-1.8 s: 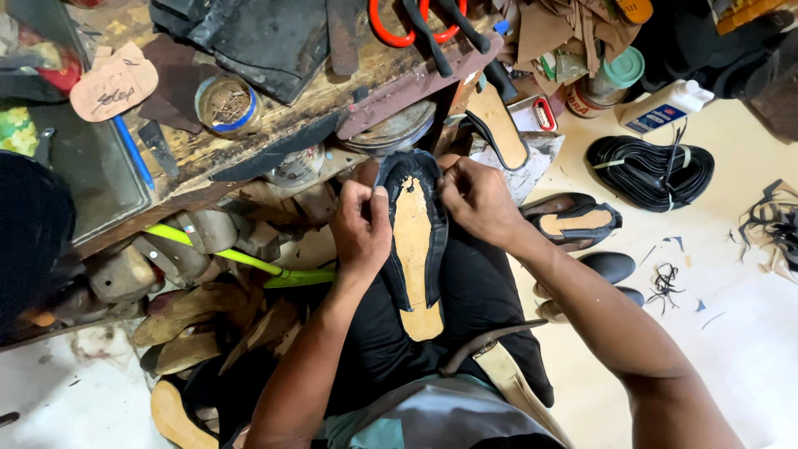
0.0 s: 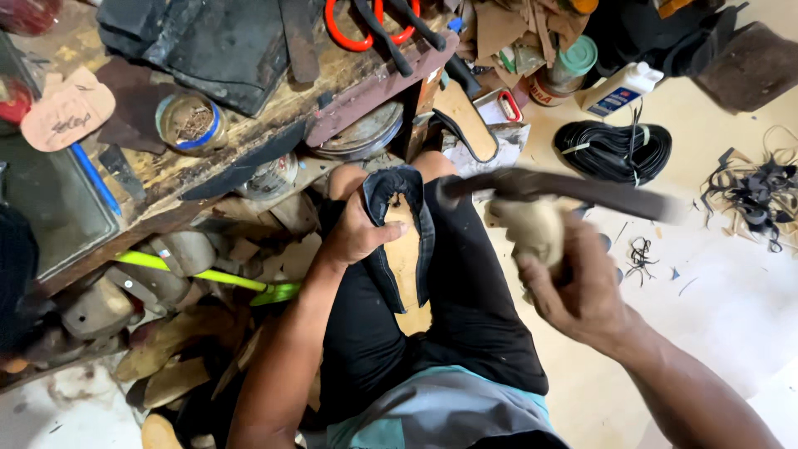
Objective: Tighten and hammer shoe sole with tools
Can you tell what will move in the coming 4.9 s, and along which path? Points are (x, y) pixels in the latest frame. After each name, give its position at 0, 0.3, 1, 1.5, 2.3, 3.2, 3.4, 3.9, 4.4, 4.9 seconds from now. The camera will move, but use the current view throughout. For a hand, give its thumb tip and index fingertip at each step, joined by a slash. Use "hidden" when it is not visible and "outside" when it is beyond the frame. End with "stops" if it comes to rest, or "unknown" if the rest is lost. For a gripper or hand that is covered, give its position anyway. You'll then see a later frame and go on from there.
black shoe on last with tan insole: (401, 249) (397, 245) (394, 237) (397, 250) (394, 236) (401, 281) (401, 280) (402, 278) (375, 256) (335, 289)
cobbler's hammer with pale wooden handle: (534, 222) (452, 197) (504, 194) (442, 219) (464, 160) (474, 188) (474, 157) (477, 159) (483, 355) hidden
left hand: (410, 226)/(400, 183) (407, 224)/(393, 181) (401, 215)/(390, 180) (395, 220)/(382, 192) (406, 223)/(381, 177) (403, 246)/(390, 228) (402, 247)/(389, 229) (398, 244)/(390, 219) (367, 236)/(355, 201) (277, 347)/(290, 235)
right hand: (525, 266)/(544, 229) (452, 232)/(461, 213) (475, 222)/(482, 193) (449, 234)/(446, 217) (475, 224)/(476, 200) (496, 232)/(490, 220) (497, 226)/(490, 213) (495, 229)/(486, 212) (504, 367)/(514, 364) (412, 364)/(414, 316)

